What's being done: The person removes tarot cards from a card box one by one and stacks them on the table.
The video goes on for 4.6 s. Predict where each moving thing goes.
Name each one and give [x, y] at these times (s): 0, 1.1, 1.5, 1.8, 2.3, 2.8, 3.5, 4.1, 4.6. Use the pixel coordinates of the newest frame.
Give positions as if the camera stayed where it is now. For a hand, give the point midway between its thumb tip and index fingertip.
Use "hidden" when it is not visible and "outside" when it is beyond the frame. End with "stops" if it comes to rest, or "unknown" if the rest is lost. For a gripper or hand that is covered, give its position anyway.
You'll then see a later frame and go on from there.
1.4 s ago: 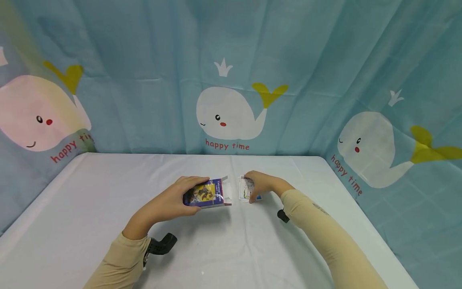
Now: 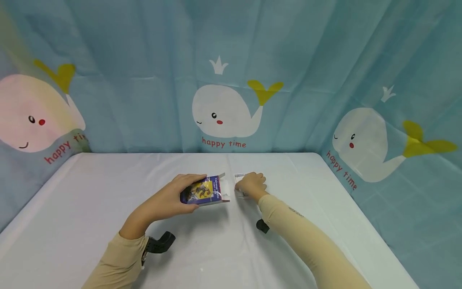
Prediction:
right hand: [239, 186] [241, 179] [241, 186] [238, 188] [239, 187] [239, 171] [232, 185] [226, 191] [225, 193]

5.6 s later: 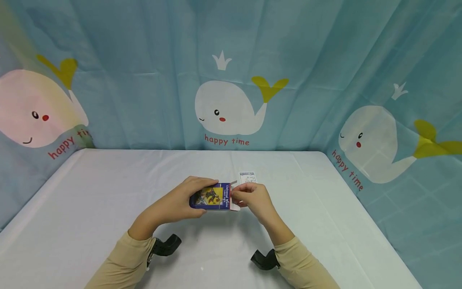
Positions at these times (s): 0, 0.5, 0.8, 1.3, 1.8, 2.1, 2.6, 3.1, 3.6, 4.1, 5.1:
purple tarot card box: [212, 197] [212, 195] [212, 195] [212, 196] [209, 195] [207, 195] [206, 196] [203, 192] [200, 188] [201, 188] [203, 190]
deep blue tarot card: hidden [233, 196] [233, 198] [236, 199] [238, 197] [240, 199] [240, 202] [238, 202] [244, 187] [250, 179] [250, 182]
left hand: [207, 197] [206, 196] [207, 197] [208, 198] [205, 197] [203, 196] [201, 197] [198, 193] [194, 189] [195, 189] [197, 191]
right hand: [227, 194] [229, 194] [230, 193] [234, 192] [244, 191] [248, 192] [250, 196] [250, 205] [256, 199] [259, 192] [255, 192]

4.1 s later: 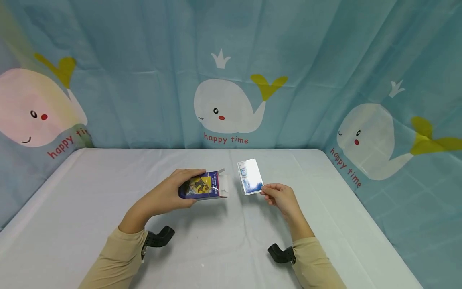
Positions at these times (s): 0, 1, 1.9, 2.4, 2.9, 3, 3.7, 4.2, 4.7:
right hand: [258, 190] [255, 189] [254, 192] [254, 192] [254, 193] [255, 192] [254, 192] [253, 190] [244, 191]

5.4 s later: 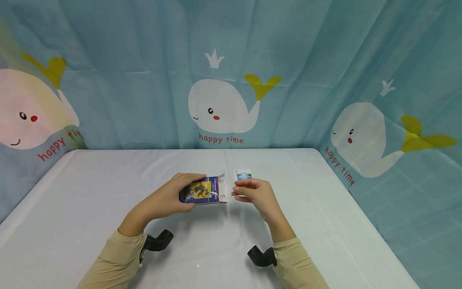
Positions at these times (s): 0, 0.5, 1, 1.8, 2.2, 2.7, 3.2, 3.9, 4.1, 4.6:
purple tarot card box: [201, 190] [202, 192] [207, 195] [208, 197] [206, 195] [205, 194] [206, 196] [205, 196] [205, 196] [200, 191]
left hand: [195, 191] [198, 193] [202, 196] [204, 198] [202, 196] [200, 195] [201, 198] [200, 197] [200, 196] [195, 192]
right hand: [229, 187] [224, 188] [222, 189] [226, 189] [234, 187] [240, 186] [246, 192] [250, 196] [250, 198] [249, 201]

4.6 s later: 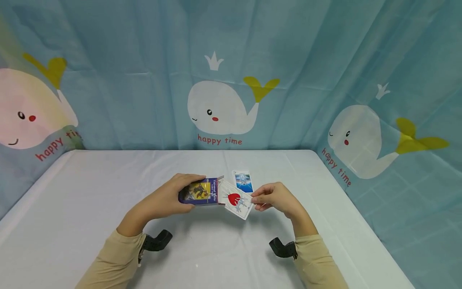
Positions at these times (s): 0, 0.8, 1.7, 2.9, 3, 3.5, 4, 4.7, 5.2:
white tarot card with red heart: [236, 201] [246, 179] [243, 181] stops
right hand: [248, 201] [253, 190] [248, 190] stops

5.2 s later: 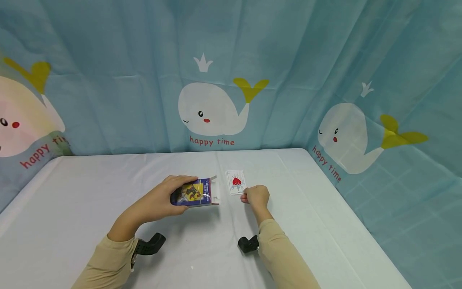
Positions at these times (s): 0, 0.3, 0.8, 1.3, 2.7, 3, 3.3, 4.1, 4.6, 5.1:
right hand: [242, 193] [242, 193] [241, 192] [235, 188] [211, 184] [211, 185] [211, 187] [211, 189] [214, 188] [223, 185]

